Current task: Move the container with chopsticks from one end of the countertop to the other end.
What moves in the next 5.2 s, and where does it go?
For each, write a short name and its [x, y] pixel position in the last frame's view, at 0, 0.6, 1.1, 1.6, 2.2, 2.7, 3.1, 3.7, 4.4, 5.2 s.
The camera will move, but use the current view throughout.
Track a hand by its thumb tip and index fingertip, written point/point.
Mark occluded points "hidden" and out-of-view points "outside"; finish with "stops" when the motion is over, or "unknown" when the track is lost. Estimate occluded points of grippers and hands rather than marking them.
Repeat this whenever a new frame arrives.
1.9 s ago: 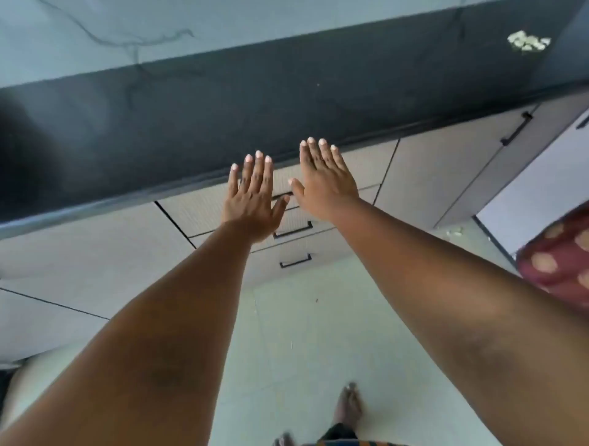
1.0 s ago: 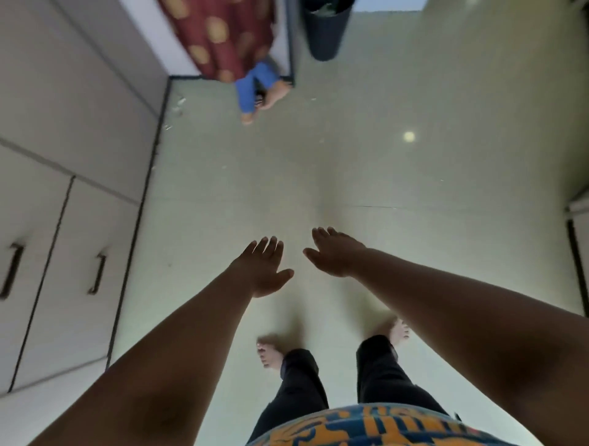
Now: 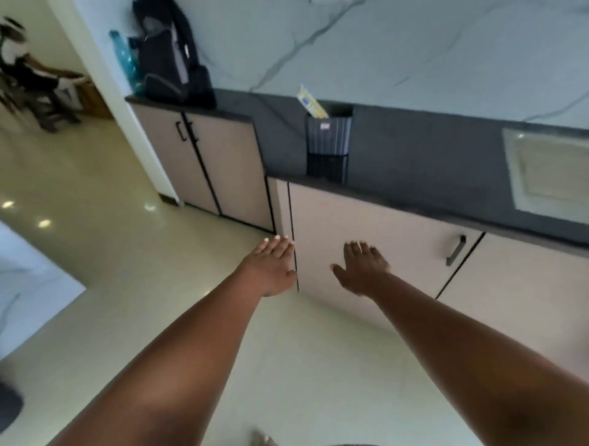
dark ribbed plastic container: [329, 131] [329, 131] [329, 131] [330, 139] [319, 138] [270, 158] [220, 241] outside outside hidden
bunch of wooden chopsticks: [313, 104] [313, 104] [313, 104] [321, 119] [308, 119] [252, 142] [188, 231] outside hidden hidden
left hand: [293, 266]/[292, 237] [284, 160]/[278, 139] [299, 122]/[288, 111] [301, 113]/[309, 117] [296, 119]/[306, 122] [239, 141]/[254, 143] [172, 240]/[197, 232] outside unknown
right hand: [333, 263]/[348, 240] [322, 154]/[340, 134] [350, 110]/[365, 98] [357, 113]/[350, 126] [342, 109]/[329, 123] [282, 124]/[273, 138] [222, 199]/[212, 217] outside unknown

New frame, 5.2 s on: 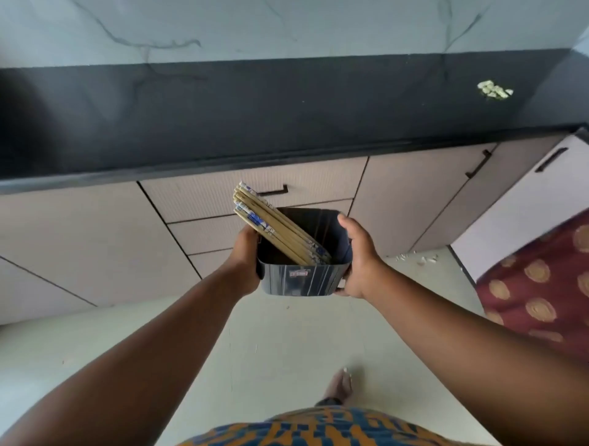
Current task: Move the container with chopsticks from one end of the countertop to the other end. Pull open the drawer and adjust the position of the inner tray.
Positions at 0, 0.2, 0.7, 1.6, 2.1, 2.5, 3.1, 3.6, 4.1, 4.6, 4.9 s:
dark ribbed plastic container: [304, 256] [302, 185] [279, 114] [261, 105] [262, 98] [261, 98] [263, 91] stops
drawer with black handle: [265, 188] [265, 188] [265, 188] [265, 188] [265, 188] [265, 188] [265, 188] [265, 188] [262, 190] [270, 228] [269, 234]
bunch of wooden chopsticks: [280, 226] [278, 157] [259, 93] [241, 82] [243, 77] [244, 76] [236, 65] stops
left hand: [261, 221]/[281, 232] [263, 157]/[283, 164] [240, 94]/[256, 95] [225, 83]/[243, 82] [227, 77]/[244, 74] [228, 75]/[246, 76] [212, 155]/[228, 159] [218, 173]/[220, 180] [221, 161]/[209, 142] stops
right hand: [333, 217]/[325, 237] [331, 137]/[319, 166] [299, 61]/[292, 100] [281, 65]/[278, 97] [280, 60]/[276, 85] [280, 62]/[276, 83] [280, 143]/[282, 150] [266, 184]/[265, 192] [268, 200]/[265, 198] [280, 250]/[274, 251] [281, 260]/[280, 267]

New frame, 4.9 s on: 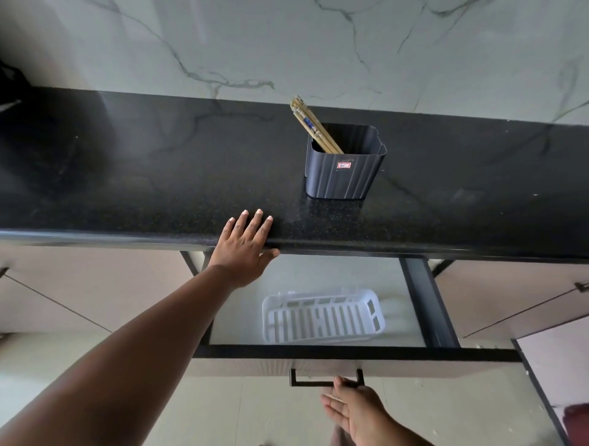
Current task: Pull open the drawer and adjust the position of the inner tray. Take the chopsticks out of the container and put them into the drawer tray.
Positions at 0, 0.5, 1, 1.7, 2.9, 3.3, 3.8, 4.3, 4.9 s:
dark ribbed plastic container: [343, 163] [343, 163] [343, 163] [343, 163] [343, 163] [339, 177] [331, 200] [330, 200] [331, 195]
drawer with black handle: [327, 360] [322, 308] stops
white slotted plastic tray: [323, 317] [323, 317] [326, 323] [330, 294] stops
bunch of wooden chopsticks: [317, 127] [317, 127] [317, 127] [317, 127] [317, 127] [324, 146] [312, 168] [322, 160] [322, 160]
left hand: [276, 248]/[267, 216] [271, 300]/[255, 261] [262, 320]/[265, 317] [272, 347]/[245, 301] [291, 120]/[278, 131] [304, 140]/[319, 155] [289, 168]/[308, 175] [302, 184]/[293, 168] [317, 199]/[307, 164]
right hand: [332, 384]/[328, 390] [378, 292]/[384, 305] [380, 319]/[378, 322] [392, 350]/[394, 323] [410, 121]/[400, 129] [373, 146]/[363, 159] [365, 168]/[356, 178] [294, 183]/[301, 169] [303, 175]/[309, 170]

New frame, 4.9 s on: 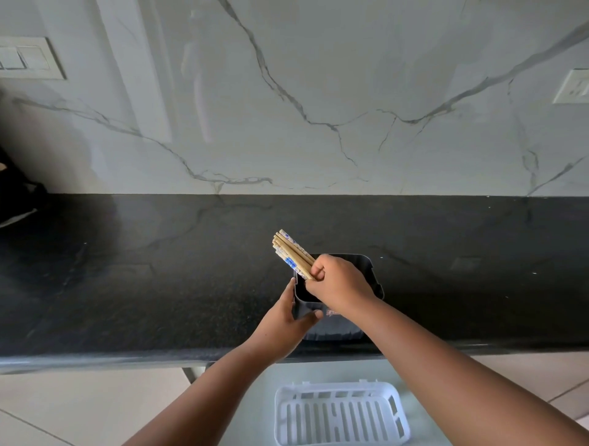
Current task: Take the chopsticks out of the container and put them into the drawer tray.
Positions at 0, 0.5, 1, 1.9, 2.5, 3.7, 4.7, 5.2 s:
pair of wooden chopsticks: hidden [310, 254] [353, 207] [412, 222] [382, 218] [357, 235] [365, 281] [343, 413]
left hand: [324, 310]/[310, 271] [321, 313]/[298, 270] [310, 260]/[330, 230] [368, 212]/[378, 203] [371, 196]/[363, 194] [350, 208]/[346, 215] [328, 225]/[330, 228] [276, 306]/[257, 271]
right hand: [307, 281]/[312, 276] [314, 274]/[322, 275] [350, 187]/[351, 185] [389, 188]/[373, 190] [357, 208]/[356, 198] [345, 236]/[354, 221] [351, 301]/[353, 301] [363, 420]/[362, 431]

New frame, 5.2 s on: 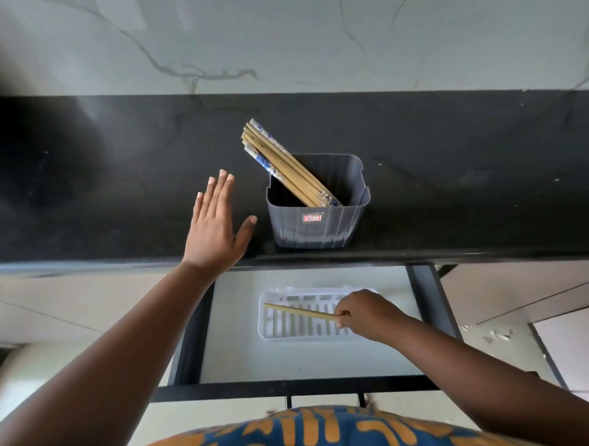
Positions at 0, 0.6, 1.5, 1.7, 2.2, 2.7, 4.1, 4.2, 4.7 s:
pair of wooden chopsticks: [318, 315] [312, 334] [308, 332] [313, 331] stops
pair of wooden chopsticks: hidden hidden hidden hidden hidden [280, 166] [305, 82] [305, 88] [299, 54]
left hand: [251, 215]/[227, 176] [257, 229]/[233, 204] [257, 229]/[234, 204] [258, 230]/[235, 204] [258, 231]/[235, 204] [258, 230]/[235, 202] [315, 78]/[321, 67] [311, 89]/[319, 80] [290, 57]/[298, 71]
right hand: [341, 319]/[339, 328] [341, 326]/[342, 332] [330, 320]/[332, 327] [319, 306]/[318, 313] [279, 181]/[283, 173] [286, 176]/[300, 181] [296, 20]/[297, 29] [297, 32]/[298, 39] [331, 8]/[296, 2]

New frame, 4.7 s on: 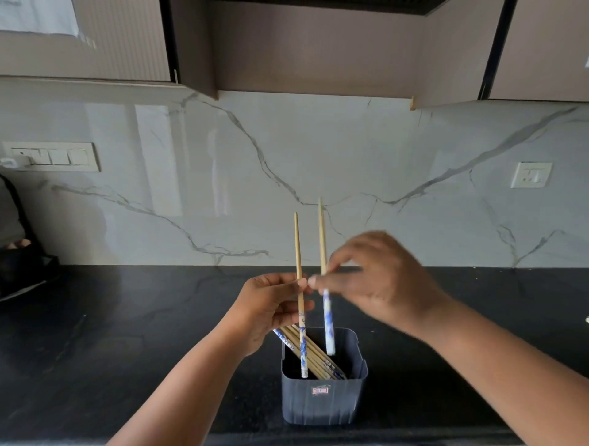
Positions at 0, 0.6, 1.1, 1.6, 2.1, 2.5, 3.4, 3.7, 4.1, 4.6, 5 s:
pair of wooden chopsticks: [314, 286] [310, 307] [309, 310] [316, 309] [319, 312] [332, 433] outside outside outside outside outside
left hand: [308, 284]/[310, 285] [315, 304]/[318, 300] [313, 313]/[315, 308] [319, 316]/[324, 313] [324, 322]/[329, 315] [245, 351]/[241, 349] [255, 399]/[238, 371] stops
right hand: [331, 275]/[315, 272] [316, 317]/[306, 317] [321, 292]/[322, 280] [314, 293]/[314, 290] [313, 300]/[314, 299] [324, 442]/[320, 436] outside outside outside outside outside

